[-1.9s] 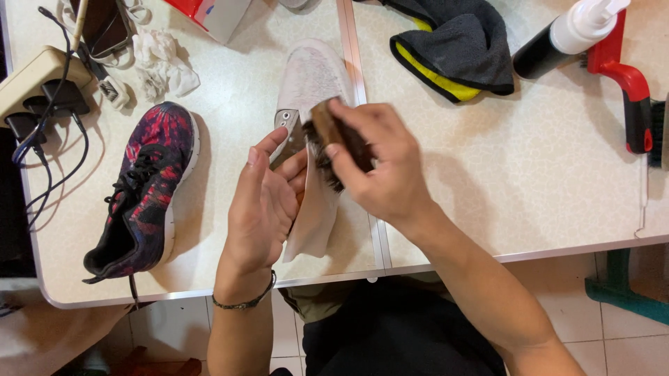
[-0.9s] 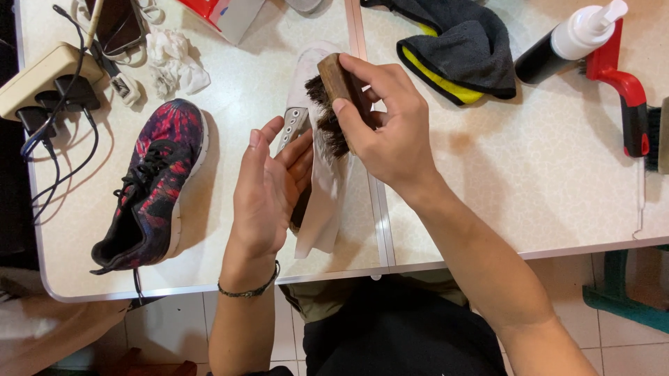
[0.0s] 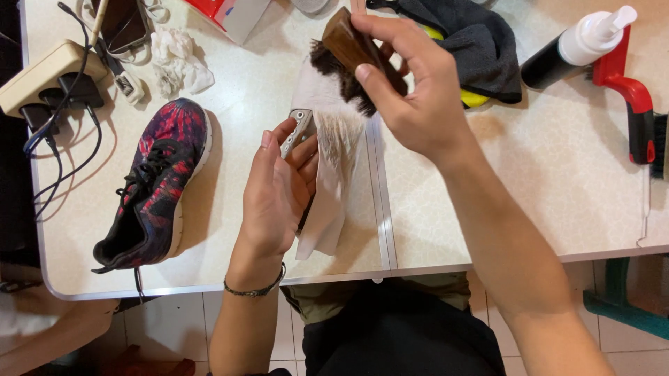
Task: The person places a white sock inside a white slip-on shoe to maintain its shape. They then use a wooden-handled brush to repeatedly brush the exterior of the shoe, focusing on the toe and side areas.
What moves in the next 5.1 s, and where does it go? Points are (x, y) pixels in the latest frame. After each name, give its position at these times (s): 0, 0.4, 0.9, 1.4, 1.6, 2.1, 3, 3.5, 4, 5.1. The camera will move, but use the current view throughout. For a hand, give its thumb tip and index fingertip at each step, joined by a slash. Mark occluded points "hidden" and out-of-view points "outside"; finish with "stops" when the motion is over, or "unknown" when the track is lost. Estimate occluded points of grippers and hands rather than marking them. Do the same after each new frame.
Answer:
wooden brush with dark brown bristles: (355, 63) (322, 104) (315, 101) (368, 52) (386, 60) (406, 69) (406, 174) (385, 185) (386, 174) (402, 172)
grey canvas shoe covered in white tissue: (327, 146) (321, 146) (315, 145) (318, 140) (327, 136) (342, 132) (352, 147) (339, 152) (339, 145) (346, 146)
left hand: (266, 135)/(297, 125) (265, 139)/(298, 125) (262, 137)/(298, 123) (273, 130)/(288, 108) (290, 125)/(293, 105) (301, 109)/(297, 99) (316, 175)/(304, 134) (297, 159)/(305, 126) (295, 154)/(317, 128) (322, 149)/(331, 112)
right hand: (360, 69)/(353, 25) (339, 102)/(307, 102) (337, 102)/(301, 108) (384, 65)/(370, 36) (402, 75)/(394, 47) (420, 86)/(411, 62) (405, 184)/(419, 141) (382, 194)/(403, 162) (387, 179)/(406, 150) (406, 176)/(425, 146)

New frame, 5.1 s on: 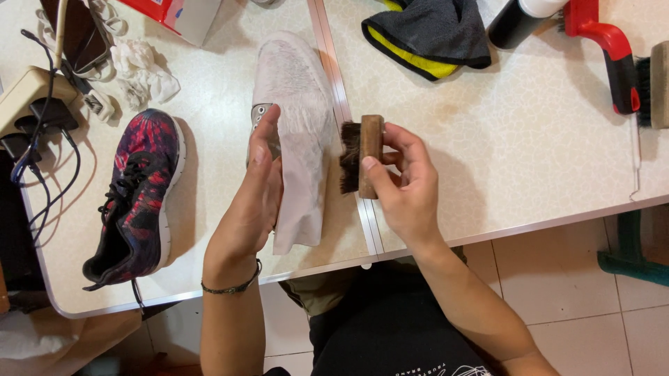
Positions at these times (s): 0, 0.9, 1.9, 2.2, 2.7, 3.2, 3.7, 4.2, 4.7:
wooden brush with dark brown bristles: (364, 157) (332, 127) (305, 113) (305, 112) (309, 104) (338, 101) (317, 105) (321, 93) (325, 95)
left hand: (260, 144)/(278, 105) (223, 149)/(275, 115) (227, 126)/(266, 118) (239, 127)/(267, 112) (234, 125)/(268, 109) (228, 121)/(270, 105) (220, 137)/(263, 101) (217, 141)/(265, 100) (216, 142)/(264, 100)
right hand: (367, 161)/(385, 127) (333, 142)/(324, 110) (334, 109)/(298, 112) (335, 103)/(301, 112) (333, 110)/(303, 95) (342, 93)/(336, 58) (324, 91)/(311, 53) (321, 98)/(306, 65) (335, 89)/(320, 60)

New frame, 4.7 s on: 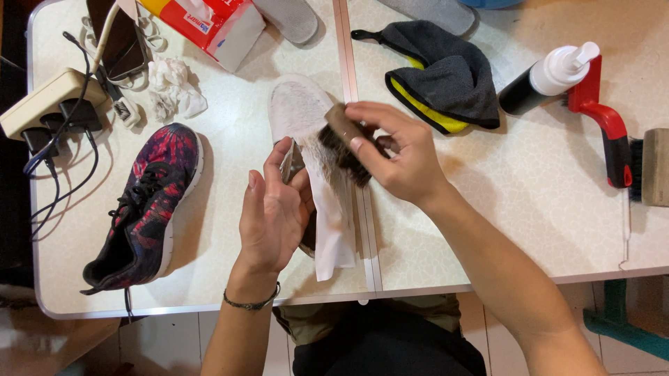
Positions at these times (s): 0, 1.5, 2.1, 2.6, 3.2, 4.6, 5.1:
wooden brush with dark brown bristles: (348, 141) (338, 159) (334, 163) (423, 139) (387, 176) (337, 135) (328, 160)
grey canvas shoe covered in white tissue: (311, 167) (313, 171) (307, 170) (318, 165) (311, 167) (284, 175) (277, 178)
left hand: (246, 173)/(290, 136) (246, 176)/(293, 141) (233, 183)/(285, 146) (300, 185)/(301, 157) (239, 230)/(277, 213) (208, 220)/(302, 210) (209, 224)/(296, 212)
right hand: (358, 137)/(349, 111) (339, 160)/(331, 133) (338, 170)/(334, 141) (445, 131)/(430, 108) (394, 184)/(407, 154) (354, 134)/(361, 105) (349, 153)/(366, 126)

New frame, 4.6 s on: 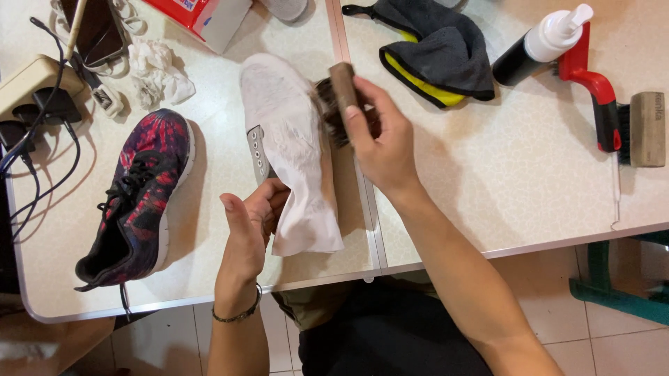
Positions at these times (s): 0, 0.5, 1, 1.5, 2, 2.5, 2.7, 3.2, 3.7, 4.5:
wooden brush with dark brown bristles: (341, 104) (332, 131) (369, 136) (379, 134) (372, 132) (377, 142) (391, 160) (397, 145) (356, 175) (343, 172)
grey canvas shoe covered in white tissue: (289, 148) (281, 152) (277, 150) (271, 149) (266, 152) (268, 149) (279, 145) (296, 135) (307, 141) (299, 146)
left hand: (214, 196)/(306, 186) (215, 200)/(301, 188) (206, 203)/(297, 178) (202, 203)/(294, 177) (199, 205)/(292, 182) (224, 191)/(297, 188) (286, 167)/(316, 189) (266, 140)/(334, 145) (270, 142)/(350, 150) (262, 147)/(343, 161)
right hand: (358, 103)/(364, 71) (355, 122)/(370, 92) (376, 148)/(397, 125) (361, 153)/(384, 125) (349, 157)/(378, 125) (378, 145)/(394, 117) (408, 151)/(404, 135) (406, 158)/(412, 119) (365, 186)/(371, 137) (361, 180)/(359, 137)

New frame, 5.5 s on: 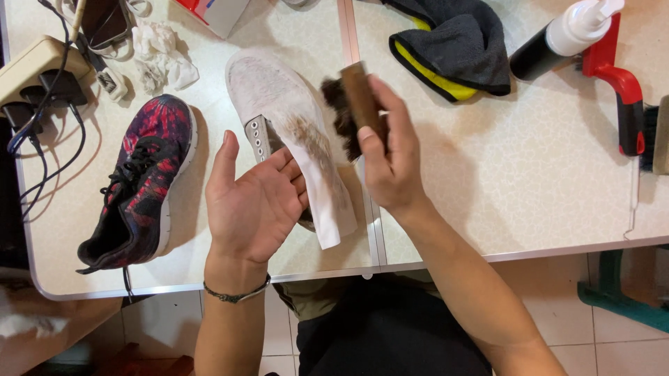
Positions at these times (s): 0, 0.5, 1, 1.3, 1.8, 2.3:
wooden brush with dark brown bristles: (353, 110) (339, 129) (326, 139) (322, 124) (318, 125) (371, 185)
left hand: (231, 131)/(316, 133) (238, 131)/(312, 124) (238, 132)/(311, 120) (234, 135)/(308, 119) (225, 138)/(299, 123) (251, 149)/(315, 154)
right hand: (358, 133)/(359, 88) (356, 148)/(353, 103) (347, 152)/(342, 109) (342, 138)/(337, 95) (336, 138)/(335, 100) (384, 197)/(394, 157)

